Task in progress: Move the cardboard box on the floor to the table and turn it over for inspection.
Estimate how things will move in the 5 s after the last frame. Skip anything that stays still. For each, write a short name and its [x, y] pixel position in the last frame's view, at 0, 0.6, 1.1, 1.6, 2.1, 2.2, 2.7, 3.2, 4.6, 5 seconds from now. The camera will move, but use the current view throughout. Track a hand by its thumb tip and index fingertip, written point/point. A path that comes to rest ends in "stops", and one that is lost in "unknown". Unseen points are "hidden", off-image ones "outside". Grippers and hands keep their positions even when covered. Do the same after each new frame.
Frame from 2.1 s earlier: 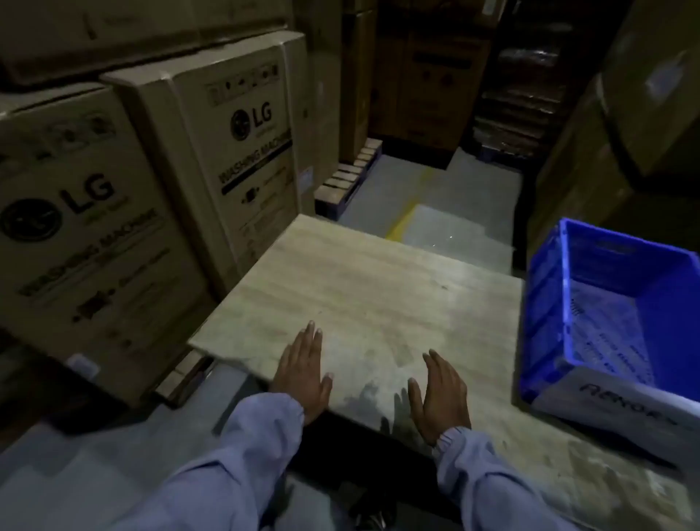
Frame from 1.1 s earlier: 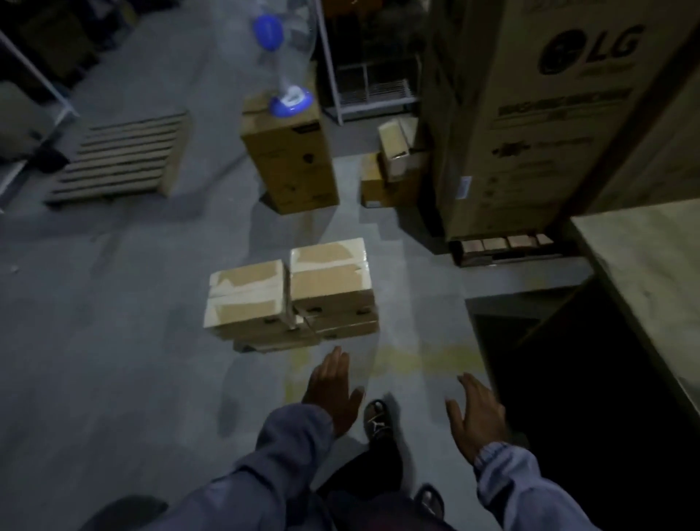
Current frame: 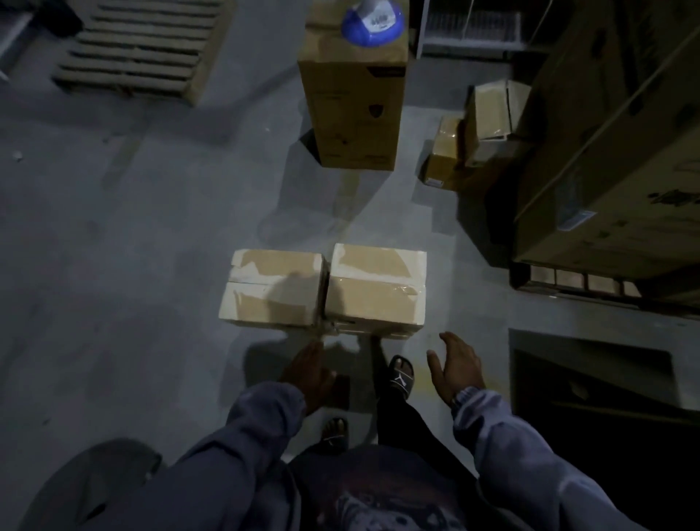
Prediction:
taped PICO cardboard box: [376, 287] [376, 287] [377, 287] [410, 272] [548, 304] [592, 332] outside outside outside outside
left hand: [335, 369]/[334, 338] [344, 306]/[325, 292] [340, 301]/[329, 286] [360, 270]/[356, 256] [465, 259]/[492, 227] [505, 277]/[536, 242] outside outside outside outside
right hand: [430, 352]/[441, 342] [425, 309]/[435, 310] [409, 304]/[415, 300] [450, 303]/[462, 296] [599, 400]/[640, 389] [644, 452]/[693, 441] outside outside outside outside

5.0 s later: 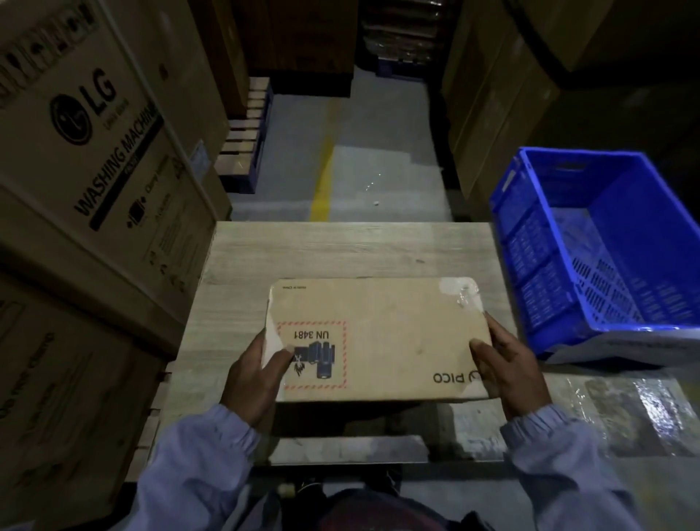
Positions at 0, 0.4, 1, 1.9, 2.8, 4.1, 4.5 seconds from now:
taped PICO cardboard box: [378, 339] [375, 332] [371, 330] [365, 350] [371, 335] [322, 310] [334, 308]
left hand: [287, 349]/[287, 330] [304, 333]/[300, 326] [264, 342]/[292, 341] [293, 361]/[291, 376] [291, 346]/[286, 335] [247, 309]/[253, 298] [259, 319]/[259, 302]
right hand: [474, 343]/[474, 311] [459, 323]/[463, 300] [482, 344]/[466, 346] [446, 363]/[435, 376] [458, 342]/[453, 331] [398, 337]/[426, 287] [407, 339]/[418, 289]

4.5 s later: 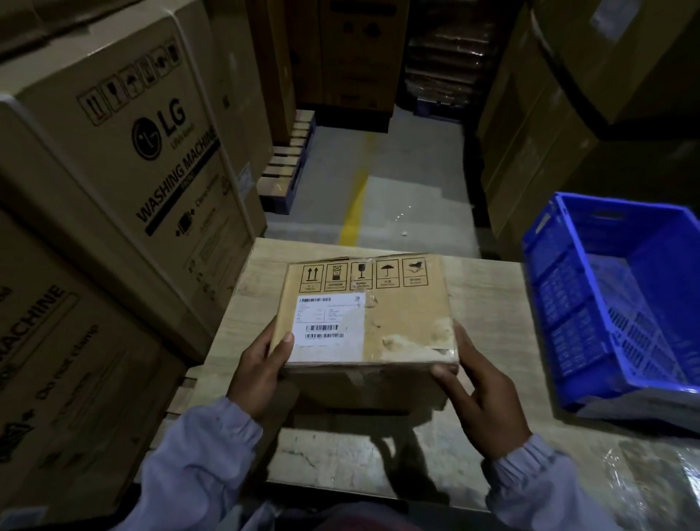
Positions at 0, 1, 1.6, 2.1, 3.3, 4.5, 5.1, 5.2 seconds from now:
taped PICO cardboard box: [366, 328] [382, 348] [407, 329] [366, 340] [366, 378] [360, 372] [384, 368] [385, 369]
left hand: [296, 331]/[295, 315] [314, 357]/[310, 346] [316, 374]/[307, 356] [310, 330]/[311, 323] [314, 407]/[304, 395] [309, 405]/[308, 436] [327, 376]/[312, 340] [322, 373]/[308, 336]
right hand: [437, 366]/[450, 319] [444, 383]/[468, 352] [406, 369]/[433, 315] [415, 385]/[428, 332] [416, 457]/[419, 458] [417, 357]/[451, 327] [446, 429]/[471, 402] [448, 438]/[472, 408]

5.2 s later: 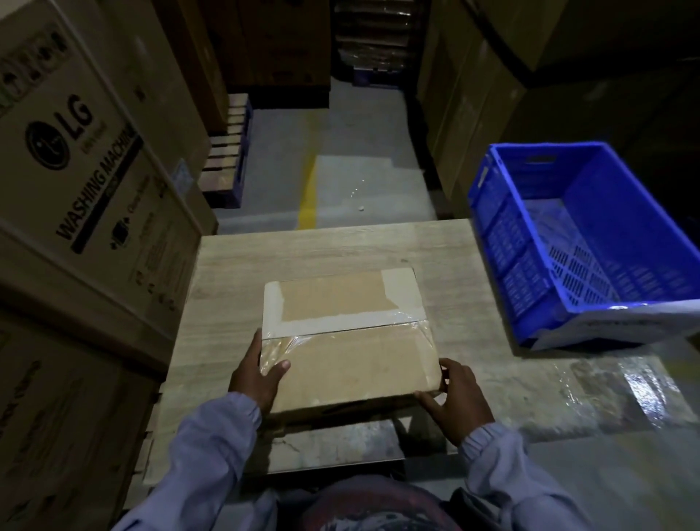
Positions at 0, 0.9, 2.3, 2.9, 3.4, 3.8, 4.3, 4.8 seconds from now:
taped PICO cardboard box: [349, 344] [349, 342] [347, 340] [349, 341] [351, 325] stops
left hand: [287, 361]/[268, 327] [304, 398]/[296, 363] [306, 321]/[284, 288] [292, 311]/[276, 318] [258, 283]/[258, 295] [258, 292]/[253, 311] [264, 328]/[255, 312] [272, 339]/[252, 321]
right hand: [416, 396]/[435, 362] [372, 390]/[382, 368] [382, 309]/[391, 287] [414, 302]/[410, 302] [443, 281]/[430, 295] [439, 289]/[433, 315] [435, 318]/[437, 329] [431, 333]/[438, 329]

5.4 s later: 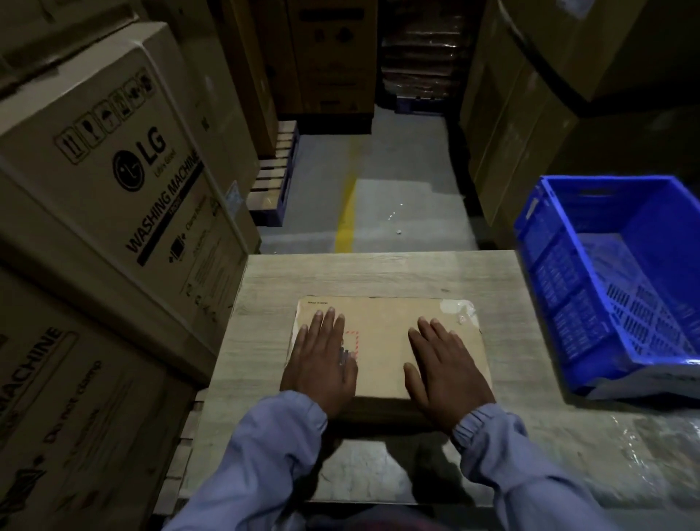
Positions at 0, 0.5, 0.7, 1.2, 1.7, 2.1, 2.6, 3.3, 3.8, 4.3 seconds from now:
taped PICO cardboard box: [388, 356] [389, 356] [387, 356] [385, 357] [392, 353] [386, 382] stops
left hand: [350, 351]/[340, 312] [344, 337]/[340, 303] [343, 325]/[337, 300] [314, 300]/[295, 316] [306, 316]/[303, 330] [316, 384]/[296, 383] [355, 402]/[345, 376] [354, 383]/[349, 351] [354, 372]/[349, 336] [319, 386]/[295, 362]
right hand: [408, 368]/[414, 340] [421, 341]/[435, 310] [426, 329]/[437, 303] [449, 307]/[485, 311] [475, 325]/[477, 339] [463, 411]/[472, 394] [409, 412]/[426, 389] [415, 391]/[425, 360] [421, 366]/[433, 332] [452, 391]/[453, 378]

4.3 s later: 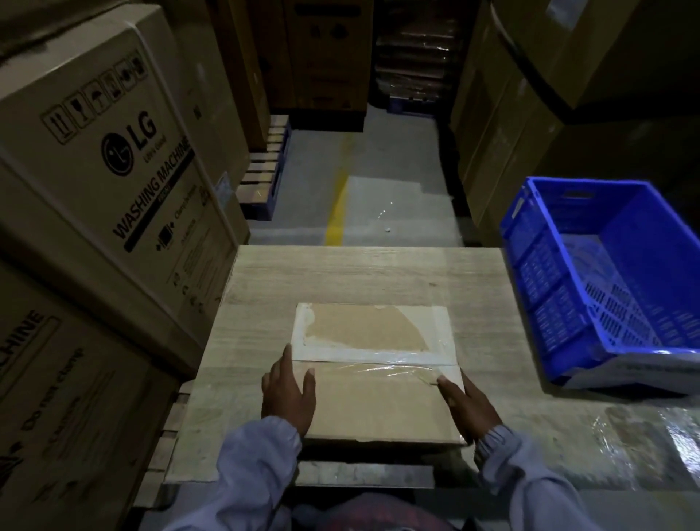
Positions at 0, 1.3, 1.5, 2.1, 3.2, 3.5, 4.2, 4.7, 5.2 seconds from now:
taped PICO cardboard box: [375, 372] [384, 355] [383, 354] [384, 354] [387, 357] [385, 341] [348, 348] [365, 369] [372, 367]
left hand: [309, 372]/[286, 348] [329, 362]/[323, 325] [329, 361]/[323, 330] [353, 338]/[357, 306] [327, 344]/[327, 335] [328, 359]/[328, 350] [274, 335]/[274, 303] [302, 389]/[285, 355] [339, 389]/[331, 361]
right hand: [439, 377]/[439, 366] [391, 411]/[395, 344] [390, 405]/[396, 346] [393, 353]/[397, 314] [459, 360]/[461, 330] [456, 327]/[464, 279] [428, 359]/[452, 348] [437, 371]/[447, 343] [361, 397]/[369, 356]

